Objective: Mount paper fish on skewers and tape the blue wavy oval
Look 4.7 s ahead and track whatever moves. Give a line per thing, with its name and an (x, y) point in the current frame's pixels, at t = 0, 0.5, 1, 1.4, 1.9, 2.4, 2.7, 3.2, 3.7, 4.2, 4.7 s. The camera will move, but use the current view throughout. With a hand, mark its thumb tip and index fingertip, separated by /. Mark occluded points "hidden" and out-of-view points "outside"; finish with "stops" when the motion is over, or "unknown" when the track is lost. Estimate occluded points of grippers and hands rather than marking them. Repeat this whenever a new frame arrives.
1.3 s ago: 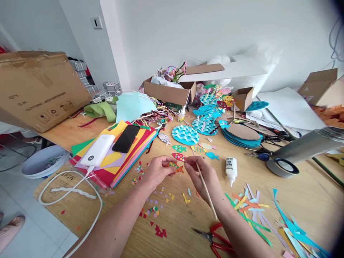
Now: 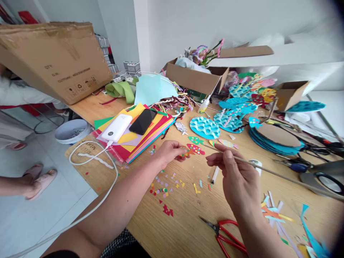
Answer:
wooden skewer: (263, 168) (207, 163) (209, 171) (208, 168) (210, 166) (208, 169) (211, 168) (211, 160) (221, 155) (252, 165) (247, 169)
left hand: (188, 151)/(188, 153) (185, 148)/(183, 149) (185, 146)/(183, 147) (185, 146)/(183, 148) (185, 147)/(184, 149) (185, 148)/(183, 150) (185, 148)/(184, 149) (186, 148)/(184, 150) (187, 149)/(185, 151) (192, 152)/(189, 154) (197, 153)/(196, 155)
right hand: (226, 152)/(214, 148) (185, 172)/(184, 183) (182, 174)/(179, 181) (184, 172)/(183, 182) (191, 173)/(189, 183) (191, 178)/(189, 185) (193, 174)/(190, 181) (193, 168)/(193, 176) (197, 161)/(197, 170) (211, 157)/(205, 161) (209, 159)/(203, 161)

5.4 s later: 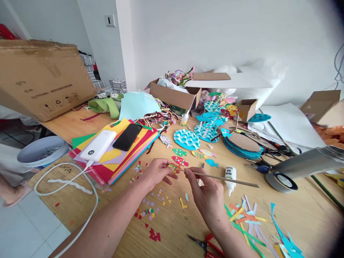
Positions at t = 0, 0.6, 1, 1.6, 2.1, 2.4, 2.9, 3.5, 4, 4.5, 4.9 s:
orange paper fish with colored dots: (174, 168) (175, 168) (174, 169) (174, 169) (175, 169) (174, 169) (174, 169) (176, 169) (176, 175) (177, 176) (171, 171)
wooden skewer: (217, 178) (217, 179) (217, 178) (216, 179) (215, 179) (215, 179) (215, 182) (211, 193) (206, 197) (209, 195) (215, 190)
left hand: (180, 168)/(180, 168) (176, 169)/(180, 168) (177, 170)/(180, 168) (177, 170)/(180, 168) (177, 170)/(180, 169) (179, 170)/(180, 169) (179, 171)/(179, 170) (181, 171)/(180, 165) (183, 177)/(183, 174) (181, 176)/(179, 176) (177, 168)/(175, 169)
right hand: (189, 171)/(185, 174) (188, 172)/(185, 175) (188, 173)/(185, 175) (187, 173)/(185, 174) (186, 173)/(185, 175) (186, 172)/(184, 174) (185, 174)/(183, 175) (189, 167)/(187, 166) (183, 175)/(184, 168) (183, 171)/(183, 169) (197, 164)/(197, 161)

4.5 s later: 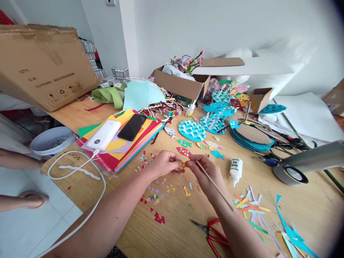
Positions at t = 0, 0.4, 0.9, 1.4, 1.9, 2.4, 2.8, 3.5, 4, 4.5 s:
orange paper fish with colored dots: (182, 166) (176, 161) (169, 151) (161, 144) (162, 142) (161, 142) (161, 143) (173, 154) (177, 157) (178, 157)
wooden skewer: (214, 184) (221, 180) (219, 170) (182, 164) (171, 173) (162, 170) (162, 168) (227, 163) (216, 162) (214, 162)
left hand: (186, 166)/(184, 166) (182, 158)/(180, 159) (172, 149)/(171, 150) (163, 142)/(163, 141) (162, 140)/(162, 140) (161, 140)/(161, 140) (162, 140)/(161, 141) (177, 152)/(177, 155) (180, 157)/(180, 156) (179, 157)/(181, 157)
right hand: (188, 161)/(189, 159) (204, 154)/(203, 151) (183, 166)/(177, 177) (159, 169)/(157, 185) (149, 178)/(145, 184) (145, 177)/(143, 186) (144, 176)/(143, 185) (194, 154)/(189, 158) (192, 156)/(187, 160) (191, 157)/(187, 160)

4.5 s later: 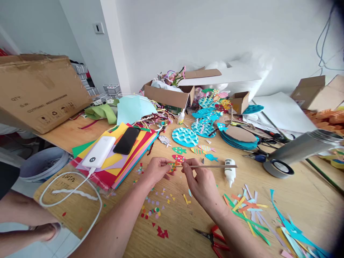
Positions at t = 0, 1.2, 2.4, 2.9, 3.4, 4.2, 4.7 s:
wooden skewer: (206, 166) (206, 166) (207, 163) (214, 160) (232, 172) (200, 187) (201, 184)
right hand: (185, 163)/(182, 168) (185, 164)/(182, 169) (184, 162)/(181, 168) (187, 159)/(183, 169) (200, 155)/(191, 158) (178, 168)/(180, 174) (180, 168)/(180, 174)

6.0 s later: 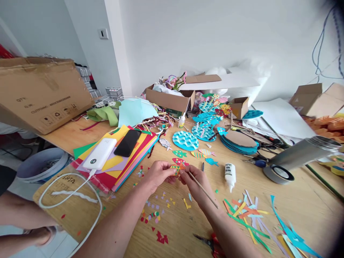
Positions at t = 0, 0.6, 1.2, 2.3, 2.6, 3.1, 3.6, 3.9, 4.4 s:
orange paper fish with colored dots: (177, 170) (178, 169) (179, 164) (183, 166) (196, 181) (188, 188) (180, 177) (178, 169) (176, 168)
wooden skewer: (203, 188) (208, 184) (210, 180) (208, 243) (208, 243) (208, 243) (208, 243) (216, 216) (202, 227)
red-handled scissors: (213, 244) (213, 244) (213, 244) (213, 244) (213, 244) (213, 244) (225, 247) (227, 247) outside
left hand: (180, 171)/(179, 172) (179, 172)/(176, 174) (177, 167)/(173, 170) (179, 171)/(176, 173) (191, 185)/(189, 188) (192, 187)/(188, 186) (183, 176)/(180, 174) (180, 171)/(178, 169) (178, 172)/(177, 166)
right hand: (179, 169)/(182, 178) (182, 166)/(183, 175) (190, 160)/(186, 165) (199, 193)/(195, 195) (195, 186)/(196, 189) (203, 202)/(202, 200) (233, 246)/(228, 245) (229, 244)/(233, 249) (231, 249)/(235, 248)

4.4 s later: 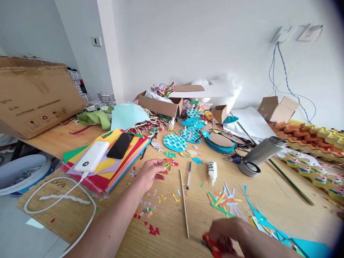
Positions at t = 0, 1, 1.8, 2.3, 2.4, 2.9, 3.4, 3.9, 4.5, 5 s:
orange paper fish with colored dots: (167, 166) (160, 162) (161, 164) stops
red-handled scissors: (215, 247) (171, 177) stops
left hand: (168, 169)/(167, 164) (163, 161)/(161, 159) (164, 161)/(162, 160) stops
right hand: (211, 228)/(215, 228) (171, 175)/(174, 178) (171, 176)/(174, 180) stops

